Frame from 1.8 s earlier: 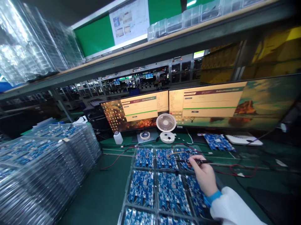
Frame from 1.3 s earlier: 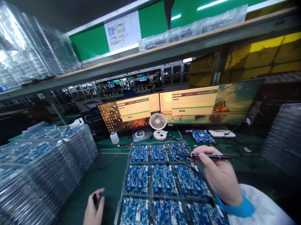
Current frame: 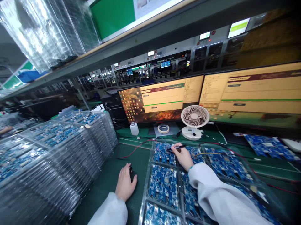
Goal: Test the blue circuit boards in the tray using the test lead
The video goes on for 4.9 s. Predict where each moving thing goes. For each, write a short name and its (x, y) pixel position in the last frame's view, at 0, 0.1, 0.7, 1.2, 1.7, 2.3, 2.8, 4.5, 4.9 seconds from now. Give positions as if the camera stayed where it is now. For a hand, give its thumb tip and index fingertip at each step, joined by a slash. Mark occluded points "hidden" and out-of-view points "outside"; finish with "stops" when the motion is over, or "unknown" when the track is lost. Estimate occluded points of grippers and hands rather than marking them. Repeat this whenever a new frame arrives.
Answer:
black marker pen: (177, 148) (177, 148) (179, 147) (242, 170) hidden outside outside outside outside
black pen cap: (131, 169) (131, 169) (131, 169) (130, 168) (180, 186) outside outside outside outside
red and black test lead: (219, 144) (219, 144) (219, 144) (219, 144) (219, 144) (219, 144) (219, 144) hidden (239, 156)
left hand: (134, 174)/(131, 164) (134, 174)/(131, 164) (134, 173)/(131, 165) (131, 171)/(131, 167) (185, 190)/(177, 181) outside (195, 161)/(196, 155) unknown
right hand: (171, 146)/(171, 145) (170, 146)/(171, 146) (173, 145)/(173, 145) (230, 165)/(225, 166) unknown

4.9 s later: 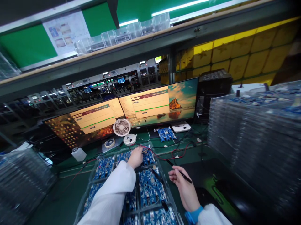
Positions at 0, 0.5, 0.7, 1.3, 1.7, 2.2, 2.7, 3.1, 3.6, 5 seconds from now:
black marker pen: (181, 173) (180, 173) (180, 173) (182, 173) (189, 175) (190, 176) (184, 176) (184, 176) (183, 176) (181, 175)
black pen cap: (170, 162) (169, 162) (169, 162) (172, 162) (181, 161) (182, 160) (176, 162) (175, 162) (175, 162) (173, 163)
red and black test lead: (150, 148) (156, 148) (156, 148) (165, 152) (175, 149) (157, 154) (153, 150) (152, 150) (152, 150) (149, 150)
left hand: (141, 155)/(144, 149) (155, 149)/(158, 150) (155, 149)/(159, 150) (160, 149)/(160, 150) (169, 150)/(172, 150) (149, 154)/(153, 154) (144, 154)/(146, 154) (145, 153)/(146, 152) (145, 154)/(147, 153) (132, 148)/(134, 147)
right hand: (175, 168)/(173, 168) (175, 168)/(172, 168) (175, 168)/(172, 168) (176, 168)/(173, 168) (185, 169)/(180, 168) (185, 171)/(181, 170) (179, 171)/(176, 171) (178, 171)/(175, 171) stops

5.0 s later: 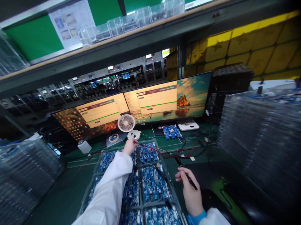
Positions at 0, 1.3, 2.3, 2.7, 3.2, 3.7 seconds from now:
black marker pen: (187, 175) (186, 176) (186, 178) (186, 178) (186, 177) (184, 180)
black pen cap: (178, 162) (177, 162) (176, 164) (176, 164) (175, 164) (173, 166)
red and black test lead: (91, 158) (91, 158) (88, 158) (86, 157) (88, 164) (77, 184)
right hand: (182, 170)/(179, 170) (180, 171)/(178, 171) (179, 172)/(178, 171) (179, 172)/(178, 171) (178, 173)/(177, 172) (176, 175)/(176, 173)

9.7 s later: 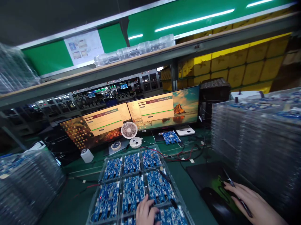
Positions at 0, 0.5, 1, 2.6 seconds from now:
black marker pen: (238, 196) (226, 190) (188, 192) (186, 194)
black pen cap: (227, 175) (215, 166) (179, 173) (175, 173)
right hand: (233, 196)/(222, 185) (217, 193)/(209, 181) (185, 196)/(177, 188) (183, 195)/(174, 189)

